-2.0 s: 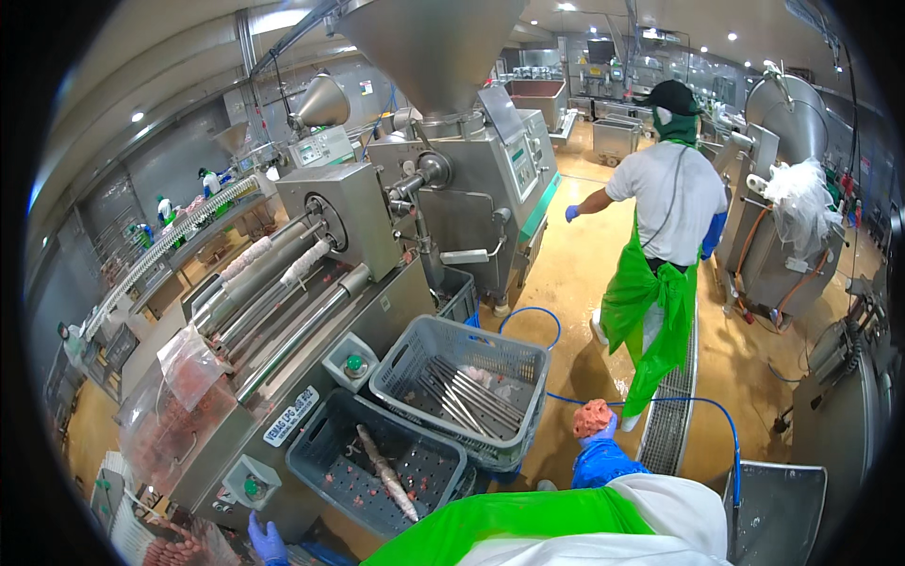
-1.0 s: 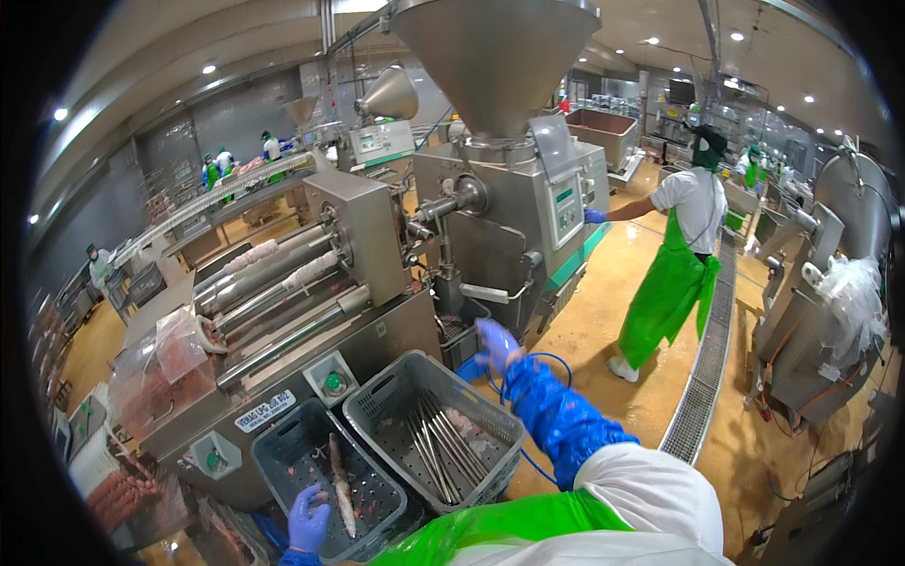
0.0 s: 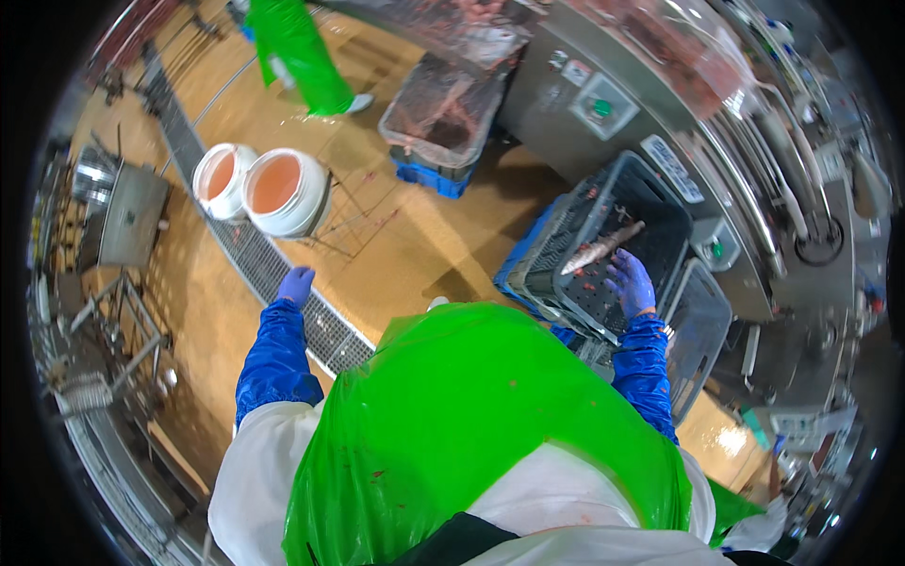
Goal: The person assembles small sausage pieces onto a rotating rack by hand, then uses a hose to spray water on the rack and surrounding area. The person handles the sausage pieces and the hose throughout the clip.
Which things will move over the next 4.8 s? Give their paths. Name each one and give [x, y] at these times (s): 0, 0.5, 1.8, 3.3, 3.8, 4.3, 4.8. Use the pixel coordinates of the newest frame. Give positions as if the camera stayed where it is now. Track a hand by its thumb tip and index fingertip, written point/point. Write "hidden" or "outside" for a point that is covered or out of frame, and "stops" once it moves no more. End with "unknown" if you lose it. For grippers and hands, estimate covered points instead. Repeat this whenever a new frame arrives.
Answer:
left hand: [314, 270]/[309, 266] [285, 217]/[286, 213] [338, 157]/[352, 158] [297, 188]/[295, 189] [324, 174]/[318, 173] [368, 198]/[359, 194] [543, 304]/[532, 295]
right hand: [632, 259]/[622, 253] [543, 153]/[538, 153] [351, 165]/[344, 166] [426, 389]/[431, 388] [416, 455]/[419, 453] [457, 518]/[460, 521] [451, 529]/[446, 538]

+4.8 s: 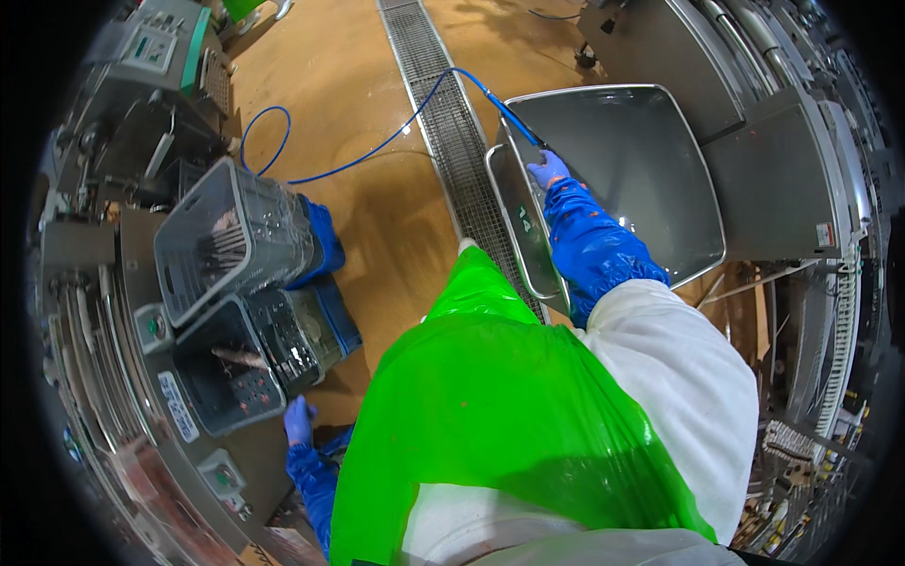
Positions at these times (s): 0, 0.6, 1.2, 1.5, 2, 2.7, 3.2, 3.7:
blue water hose: [417, 113] [441, 122] [382, 129] [375, 118] [346, 130] [330, 278] [348, 333] hidden
left hand: [302, 398]/[309, 407] [456, 116]/[466, 91] [487, 123]/[477, 121] [448, 99]/[433, 102] [430, 104]/[426, 110] [368, 241]/[372, 237] [346, 343]/[349, 334] [439, 517]/[437, 507]
right hand: [528, 167]/[543, 152] [528, 149]/[529, 140] [504, 160]/[507, 144] [505, 165]/[516, 165] [510, 179]/[520, 173] [378, 167]/[380, 183] [322, 319]/[325, 322] [355, 481]/[358, 482]

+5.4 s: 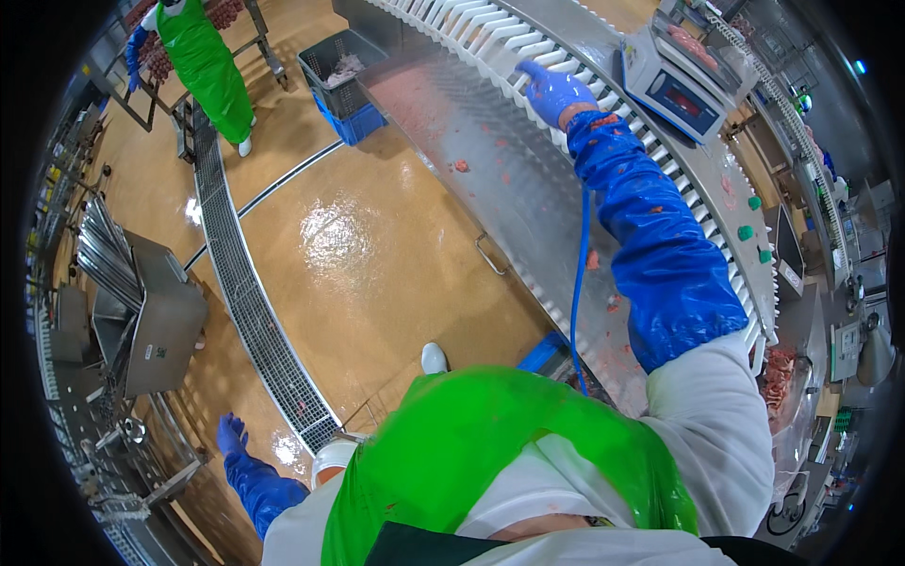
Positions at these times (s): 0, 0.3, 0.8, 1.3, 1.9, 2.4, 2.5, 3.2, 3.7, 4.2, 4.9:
blue water hose: [580, 276] [554, 224] [507, 150] [472, 100] [404, 75] [387, 58] [389, 51] [374, 35] [349, 35] [348, 30] [353, 13]
left hand: [221, 415]/[231, 413] [208, 311]/[218, 309] [226, 331]/[238, 335] [227, 279]/[218, 275] [220, 31]/[218, 14] [260, 102]/[261, 100] [255, 119]/[254, 120] [216, 217]/[222, 226] [198, 182]/[201, 191] [198, 196]/[202, 205] [203, 173]/[207, 180]
right hand: [537, 84]/[527, 70] [502, 48]/[495, 35] [448, 21]/[442, 16] outside outside outside outside outside outside outside outside

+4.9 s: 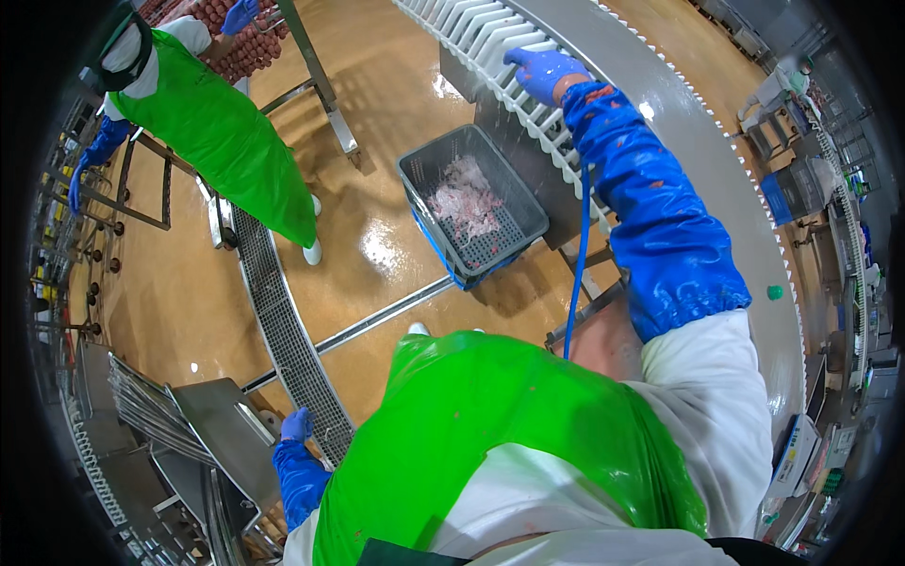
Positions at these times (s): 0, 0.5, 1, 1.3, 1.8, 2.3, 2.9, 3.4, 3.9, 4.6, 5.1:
blue water hose: [581, 262] [546, 225] [502, 203] [486, 193] [504, 204] [487, 171] [503, 319] hidden hidden [508, 351] [516, 436]
left hand: [301, 407]/[312, 416] [283, 372]/[292, 383] [253, 320]/[259, 331] [253, 334]/[261, 345] [250, 348]/[259, 360] [251, 325]/[258, 337] [278, 253]/[278, 266] [327, 220]/[321, 232] [313, 278]/[308, 291] [311, 221]/[307, 234] [325, 217]/[324, 225]
right hand: [531, 60]/[521, 46] [482, 46]/[475, 35] [445, 31]/[442, 21] [424, 25]/[422, 17] [428, 2]/outside [434, 24]/[432, 19] [537, 171]/[541, 153] [677, 240]/[676, 231] [651, 233]/[647, 227] [540, 193]/[539, 173] [483, 206]/[491, 190]

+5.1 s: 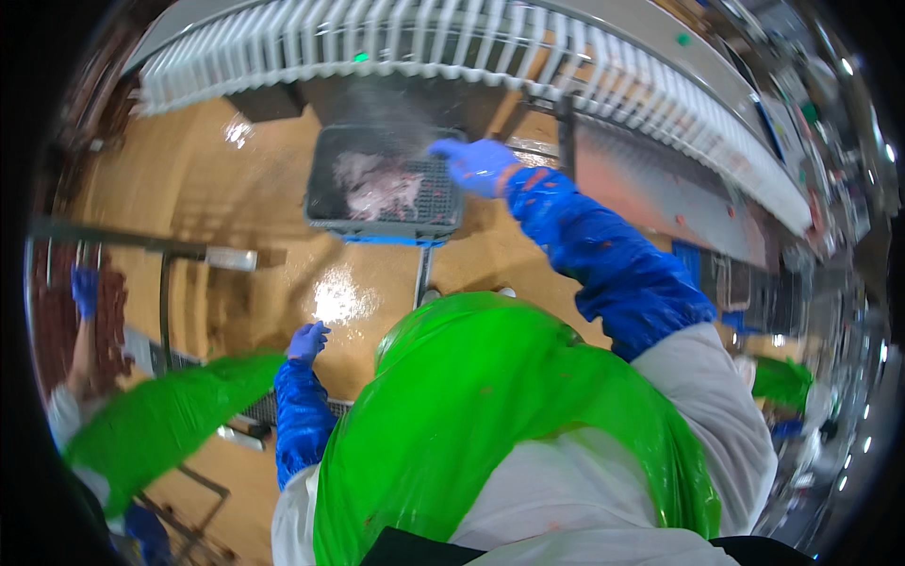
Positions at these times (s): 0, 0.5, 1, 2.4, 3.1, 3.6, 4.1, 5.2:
blue water hose: [652, 278] [688, 310] [696, 317] [605, 270] [622, 180] [572, 154] [531, 252] hidden
left hand: [319, 324]/[324, 330] [390, 178]/[399, 180] [497, 181]/[508, 189] [559, 102]/[557, 92] [663, 94]/[655, 92] [599, 57]/[593, 53] [529, 199]/[507, 162] [218, 131]/[229, 120]
right hand: [453, 167]/[439, 150] [455, 221]/[439, 208] [521, 197]/[510, 179] [646, 208]/[630, 199] [682, 154]/[659, 142] [635, 120]/[603, 108] [496, 184]/[488, 186] [280, 89]/[277, 87]

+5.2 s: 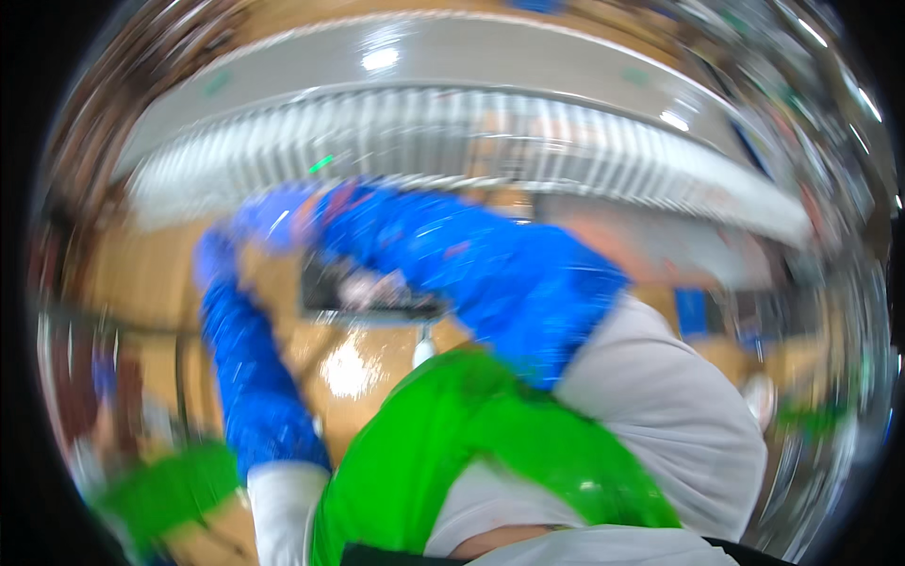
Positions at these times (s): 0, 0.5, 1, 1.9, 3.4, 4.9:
blue water hose: hidden [651, 313] [581, 275] [634, 358] hidden [690, 263]
left hand: [212, 232]/[221, 220] [221, 190]/[234, 182] [292, 183]/[301, 177] [358, 160]/[366, 157] [474, 151]/[479, 146] [605, 271]/[613, 272]
right hand: [253, 223]/[252, 215] [289, 193]/[287, 192] [434, 248]/[432, 248] [544, 348]/[539, 345] [654, 191]/[652, 185] [624, 222]/[621, 220]

